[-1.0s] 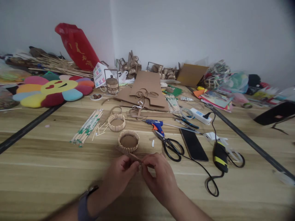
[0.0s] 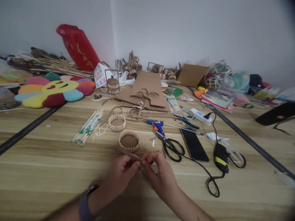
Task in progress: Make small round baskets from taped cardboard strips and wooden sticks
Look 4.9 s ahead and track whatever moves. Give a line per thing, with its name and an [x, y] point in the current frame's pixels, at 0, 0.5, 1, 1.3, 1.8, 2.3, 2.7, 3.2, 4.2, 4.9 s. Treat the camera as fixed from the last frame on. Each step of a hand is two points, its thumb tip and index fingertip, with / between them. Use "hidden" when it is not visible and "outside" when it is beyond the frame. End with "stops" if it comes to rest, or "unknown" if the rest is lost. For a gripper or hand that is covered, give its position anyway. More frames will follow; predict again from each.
long brown cardboard strip: [131, 155] [130, 155] [124, 150] [123, 149] [129, 155] [125, 155] [123, 153] [124, 154] [125, 154] [122, 150]
left hand: [139, 162]/[139, 167] [139, 162]/[140, 167] [131, 151]/[131, 154] [127, 148]/[127, 152] [138, 163]/[139, 162] [136, 165]/[136, 168] [134, 162]/[134, 166] [138, 164]/[139, 168] [137, 163]/[139, 167] [131, 155]/[131, 160]
right hand: [146, 160]/[148, 164] [146, 160]/[151, 161] [164, 143]/[165, 144] [157, 145]/[153, 144] [144, 159]/[143, 166] [142, 162]/[142, 171] [147, 164]/[144, 166] [146, 162]/[146, 165] [146, 163]/[148, 165] [163, 142]/[164, 143]

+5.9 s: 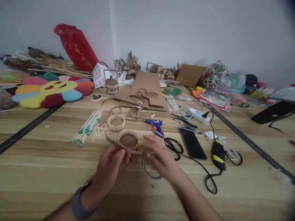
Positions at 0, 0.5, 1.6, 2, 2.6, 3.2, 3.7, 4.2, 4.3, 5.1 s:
long brown cardboard strip: [122, 147] [115, 163] [115, 154] [114, 155] [120, 160] [121, 161] [120, 161] [120, 161] [120, 160] [124, 175]
left hand: [124, 149]/[126, 153] [135, 167]/[139, 155] [133, 160]/[136, 165] [132, 158]/[134, 163] [135, 162]/[140, 164] [135, 164]/[140, 166] [135, 163]/[140, 165] [135, 163]/[140, 166] [135, 163]/[140, 166] [143, 195]/[150, 206]
right hand: [148, 151]/[142, 146] [146, 164]/[143, 170] [140, 161]/[139, 166] [145, 161]/[142, 162] [146, 160]/[148, 161] [147, 162]/[148, 165] [146, 162]/[149, 165] [146, 162]/[150, 164] [145, 163]/[150, 164] [158, 141]/[154, 140]

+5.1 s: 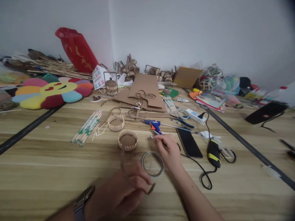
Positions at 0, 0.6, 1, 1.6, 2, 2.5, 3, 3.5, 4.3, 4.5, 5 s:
long brown cardboard strip: [124, 171] [144, 180] [185, 167] [165, 208] [161, 208] [166, 192] [150, 182] [152, 181] [155, 182] [163, 185] [160, 193]
round stick basket with cardboard base: [128, 141] [128, 141] [128, 141] [132, 161] [143, 154] [137, 144] [134, 143] [133, 143] [135, 151] [136, 164] [132, 177]
left hand: [142, 189]/[149, 197] [157, 209]/outside [142, 176]/[143, 181] [128, 141]/[131, 137] [132, 144]/[137, 139] [134, 141]/[133, 134] [133, 146]/[131, 131] [130, 144]/[129, 131] [131, 145]/[133, 134] [130, 154]/[135, 150] [128, 179]/[129, 175]
right hand: [156, 139]/[152, 140] [167, 152]/[164, 149] [180, 143]/[175, 148] [145, 172]/[147, 178] [152, 165]/[156, 173] [160, 148]/[161, 159] [143, 154]/[152, 164] [144, 157]/[150, 166] [145, 165]/[154, 174] [151, 173]/[161, 180] [146, 184]/[161, 184]

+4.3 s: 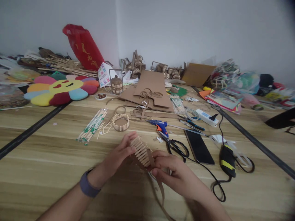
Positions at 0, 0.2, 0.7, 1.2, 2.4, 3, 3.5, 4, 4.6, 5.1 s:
long brown cardboard strip: [162, 192] [172, 198] [169, 206] [167, 205] [172, 207] [173, 207] [173, 209] [172, 207] [167, 213] [171, 220]
round stick basket with cardboard base: [141, 153] [142, 168] [136, 182] [133, 182] [133, 192] [134, 193] [134, 193] [133, 192] [132, 191] [139, 196]
left hand: [136, 147]/[139, 135] [136, 159]/[141, 153] [134, 187]/[134, 180] [134, 186]/[131, 184] [142, 173]/[131, 185] [143, 183]/[133, 188] [144, 186]/[133, 189] [141, 183]/[132, 186] [138, 183]/[130, 186] [138, 180]/[136, 183]
right hand: [151, 171]/[161, 182] [159, 183]/[170, 190] [153, 195]/[170, 195] [153, 188]/[168, 195] [152, 203]/[166, 210] [152, 201]/[165, 210] [152, 203]/[164, 212] [148, 199]/[161, 200] [143, 195]/[155, 190] [147, 196]/[154, 203]

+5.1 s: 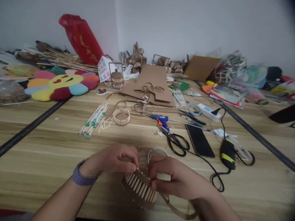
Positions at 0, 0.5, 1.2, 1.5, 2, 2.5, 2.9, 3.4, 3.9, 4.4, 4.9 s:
long brown cardboard strip: [171, 207] [170, 210] [162, 170] [162, 169] [161, 171] [148, 174] [147, 174] [146, 174] [146, 170] [199, 179] [203, 180]
round stick basket with cardboard base: [140, 185] [137, 190] [132, 179] [131, 177] [131, 179] [133, 177] [134, 175] [135, 174] [140, 170] [141, 163] [141, 159]
left hand: [139, 171]/[137, 174] [147, 189]/[140, 190] [141, 173]/[133, 178] [141, 171]/[133, 176] [142, 175]/[132, 179] [141, 176]/[130, 178] [141, 175]/[131, 177] [143, 175]/[130, 176] [147, 171]/[135, 177] [151, 173]/[141, 175] [149, 168]/[138, 173]
right hand: [148, 186]/[154, 192] [144, 187]/[150, 193] [150, 179]/[154, 179] [149, 170]/[152, 172] [146, 173]/[144, 173] [146, 176]/[150, 173] [147, 176]/[152, 175] [149, 175]/[154, 175] [150, 172]/[155, 173] [150, 170]/[152, 172] [151, 163]/[152, 164]

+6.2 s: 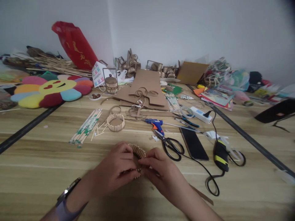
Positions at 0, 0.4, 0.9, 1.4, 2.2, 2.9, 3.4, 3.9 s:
long brown cardboard strip: [199, 193] [201, 190] [200, 187] [197, 189] [198, 183] [196, 177] [195, 179] [193, 182]
left hand: [140, 173]/[138, 178] [141, 173]/[136, 179] [141, 175]/[133, 181] [142, 174]/[141, 176] [139, 168]/[134, 171] [140, 168]/[134, 172] [140, 176]/[134, 178] [141, 173]/[139, 175]
right hand: [144, 170]/[137, 167] [145, 172]/[139, 166] [147, 171]/[143, 174] [144, 171]/[139, 175] [150, 168]/[140, 167] [150, 170]/[140, 169] [149, 168]/[139, 166] [148, 172]/[142, 172]

